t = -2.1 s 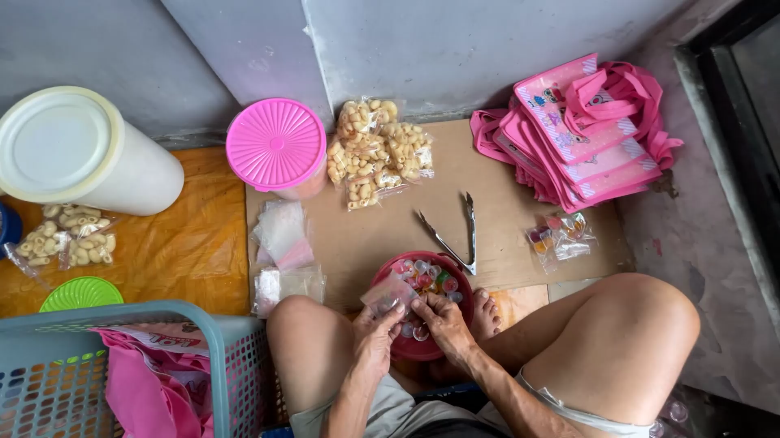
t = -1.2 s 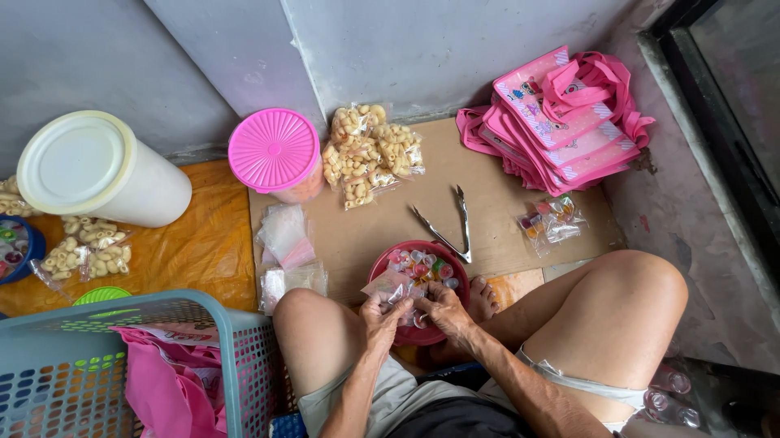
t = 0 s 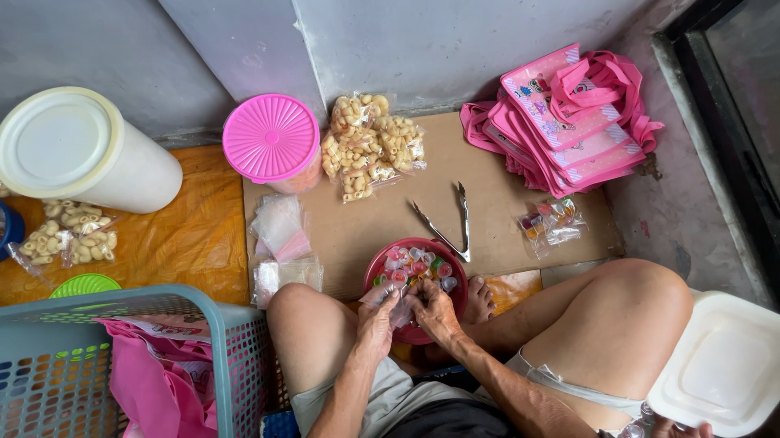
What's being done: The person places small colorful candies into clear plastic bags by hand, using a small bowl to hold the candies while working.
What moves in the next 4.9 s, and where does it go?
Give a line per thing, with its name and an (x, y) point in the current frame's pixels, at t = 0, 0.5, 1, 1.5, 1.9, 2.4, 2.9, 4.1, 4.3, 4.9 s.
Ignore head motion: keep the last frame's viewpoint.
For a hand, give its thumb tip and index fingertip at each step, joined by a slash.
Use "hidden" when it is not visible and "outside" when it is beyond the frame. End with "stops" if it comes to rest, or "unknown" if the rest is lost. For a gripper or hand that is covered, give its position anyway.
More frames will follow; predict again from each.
small clear plastic bag: (388, 301) (363, 287) (361, 281) (352, 278) (352, 283) (359, 284) (361, 281) (364, 277) (365, 276) (375, 278)
left hand: (400, 292)/(399, 284) (367, 275)/(372, 274) (378, 274)/(372, 273) (377, 275)/(368, 270) (377, 274)/(366, 274) (375, 271)/(372, 270) (377, 275)/(371, 275) (380, 275)/(378, 274) (389, 275)/(384, 274) (385, 274)/(387, 278)
right hand: (410, 299)/(410, 299) (415, 285)/(415, 279) (424, 314)/(419, 305) (412, 301)/(416, 297) (392, 299)/(405, 295) (386, 299)/(391, 298) (391, 297)/(400, 290) (393, 294)/(401, 284) (397, 286)/(401, 277) (403, 287)/(405, 278)

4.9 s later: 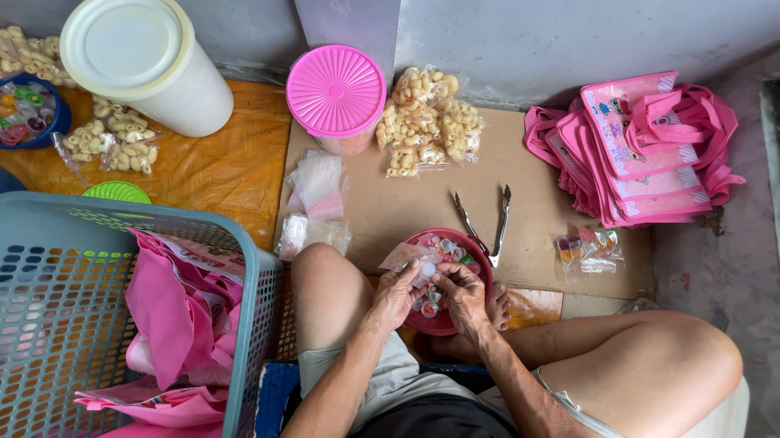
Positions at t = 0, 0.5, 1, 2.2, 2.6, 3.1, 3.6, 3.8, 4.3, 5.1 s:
left hand: (422, 259)/(421, 264) (437, 266)/(428, 252) (417, 261)/(419, 261) (444, 272)/(433, 253) (435, 260)/(438, 259) (418, 259)/(408, 248) (423, 264)/(408, 244) (414, 258)/(403, 240) (421, 260)/(412, 244) (398, 246)/(397, 248)
right hand: (434, 276)/(438, 268) (437, 275)/(441, 271) (441, 271)/(444, 270) (440, 272)/(442, 271) (425, 279)/(432, 268) (432, 272)/(431, 267) (431, 277)/(428, 274) (428, 280)/(425, 278) (423, 284)/(419, 276) (450, 260)/(436, 259)

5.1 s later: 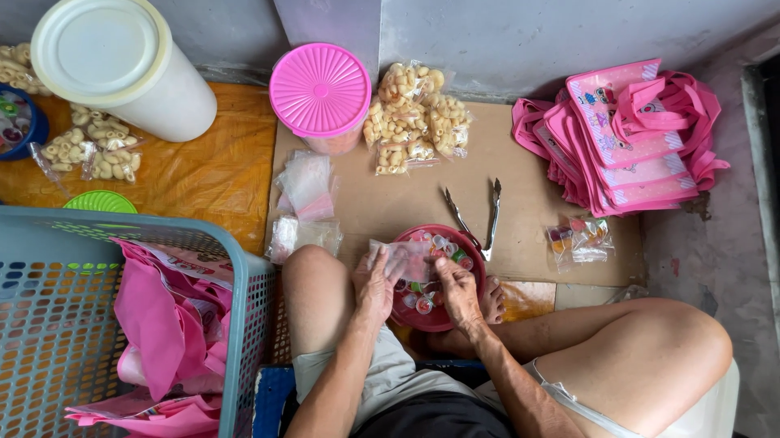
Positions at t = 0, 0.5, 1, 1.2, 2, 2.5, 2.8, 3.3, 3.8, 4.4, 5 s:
red jelly candy cup: hidden hidden (455, 258) (445, 259) (431, 263) (424, 262) (420, 262) (412, 259) (408, 267) (402, 276) (397, 268)
left hand: (388, 245)/(387, 247) (407, 251)/(394, 247) (413, 259)/(394, 254) (409, 257)/(392, 255) (414, 256)/(394, 252) (426, 262)/(396, 249) (426, 262)/(396, 248) (425, 258)/(399, 248) (404, 249)/(400, 252) (404, 249)/(402, 256) (410, 252)/(393, 249)
right hand: (440, 256)/(426, 256) (416, 309)/(438, 292) (445, 270)/(451, 246) (442, 270)/(447, 251) (428, 274)/(429, 256) (427, 271)/(429, 256) (430, 268)/(431, 261) (423, 272)/(426, 263) (435, 274)/(429, 277) (434, 278)/(424, 271) (429, 306)/(431, 311)

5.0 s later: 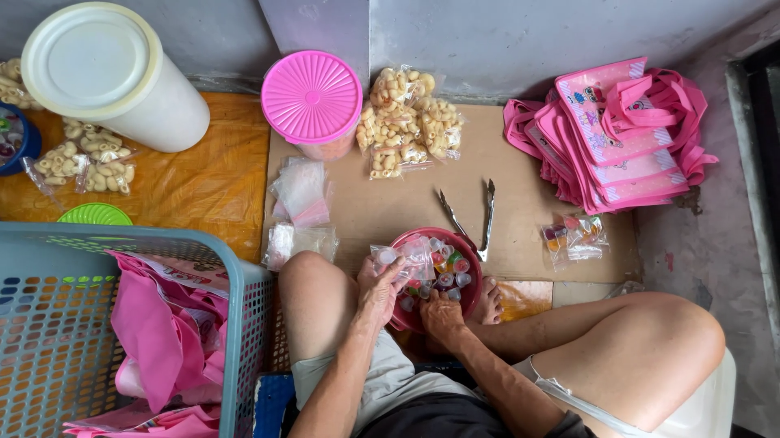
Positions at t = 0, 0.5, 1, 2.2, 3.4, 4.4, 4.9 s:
green jelly candy cup: hidden hidden hidden (437, 255) (424, 261) (416, 260) (402, 258)
left hand: (405, 254)/(388, 252) (419, 267)/(393, 257) (415, 264)/(394, 260) (413, 260)/(394, 258) (415, 261)/(394, 256) (409, 256)/(392, 255) (409, 257)/(398, 253)
right hand: (427, 307)/(429, 312) (438, 308)/(445, 305) (443, 302)/(449, 301) (439, 263)/(440, 244) (431, 267)/(432, 259) (427, 269)/(425, 263) (421, 273)/(413, 263)

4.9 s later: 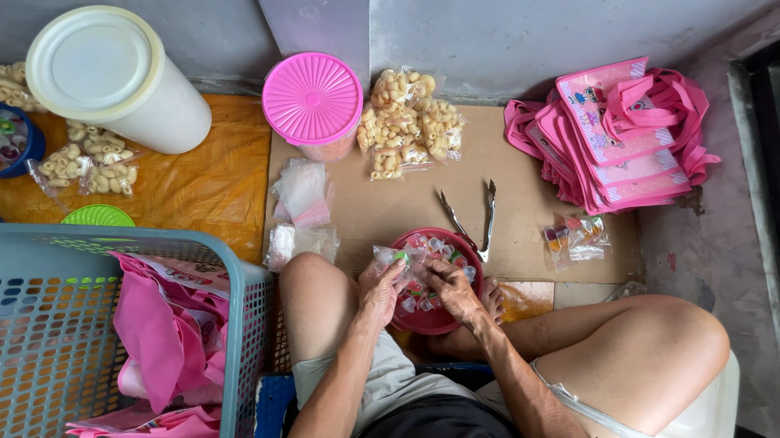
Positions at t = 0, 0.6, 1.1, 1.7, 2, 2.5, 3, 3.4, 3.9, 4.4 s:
small clear plastic bag: (402, 263) (396, 262) (400, 260) (401, 260) (401, 259) (400, 262) (401, 263) (403, 264) (413, 262) (425, 283)
red jelly candy cup: hidden (385, 272) hidden hidden hidden hidden hidden hidden (400, 279) hidden
green jelly candy cup: (401, 258) (394, 256) (396, 255) (399, 256) (399, 256) (397, 256) (400, 259) (401, 259) (408, 262) (413, 284)
red jelly candy cup: hidden hidden hidden (430, 258) (430, 262) (419, 262) (414, 258) (412, 267) (418, 273) (427, 294)
left hand: (409, 257)/(397, 253) (373, 245)/(381, 248) (408, 260)/(393, 250) (409, 261)/(396, 254) (411, 261)/(396, 255) (412, 260)/(397, 254) (418, 264)/(399, 256) (399, 252)/(392, 254) (404, 255)/(398, 254) (409, 264)/(414, 268)
right hand: (420, 273)/(412, 263) (417, 303)/(412, 293) (421, 288)/(428, 277) (428, 257)/(434, 250) (426, 258)/(428, 249) (424, 268)/(425, 259) (422, 268)/(419, 266) (419, 273)/(419, 272) (430, 263)/(426, 263) (443, 269)/(446, 258)

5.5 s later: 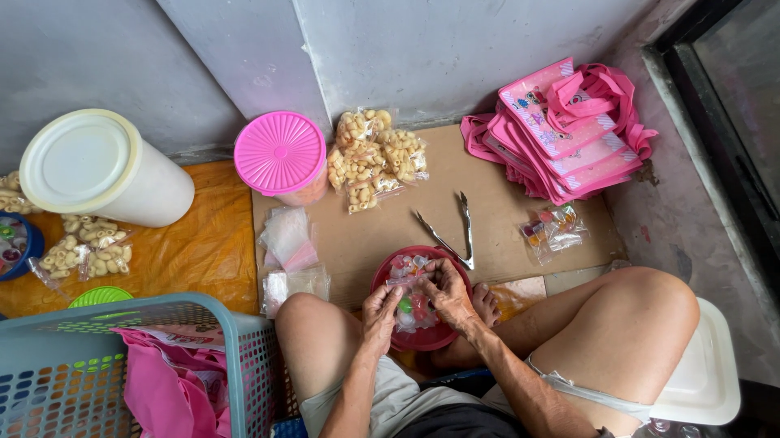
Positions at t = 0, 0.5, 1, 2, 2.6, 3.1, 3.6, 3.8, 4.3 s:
small clear plastic bag: (412, 302) (414, 304) (414, 303) (413, 300) (412, 297) (409, 300) (407, 299) (408, 299) (429, 268)
green jelly candy cup: (405, 305) (408, 307) (409, 307) (412, 301) (409, 300) (403, 305) (403, 308) (404, 307) (427, 272)
red jelly candy cup: (419, 308) (421, 307) (422, 303) (425, 301) (422, 302) (417, 308) (416, 303) (418, 301) (442, 274)
left hand: (402, 287)/(407, 290) (407, 286)/(413, 291) (406, 286)/(410, 293) (401, 291)/(402, 289) (397, 286)/(396, 288) (398, 288)/(385, 282) (395, 286)/(381, 286) (393, 285)/(381, 285) (369, 285)/(364, 285)
right hand: (419, 283)/(425, 271) (414, 286)/(423, 271) (418, 286)/(427, 273) (424, 283)/(430, 271) (425, 279)/(431, 270) (420, 282)/(425, 274) (421, 277)/(426, 268) (417, 280)/(415, 283) (448, 249)/(444, 255)

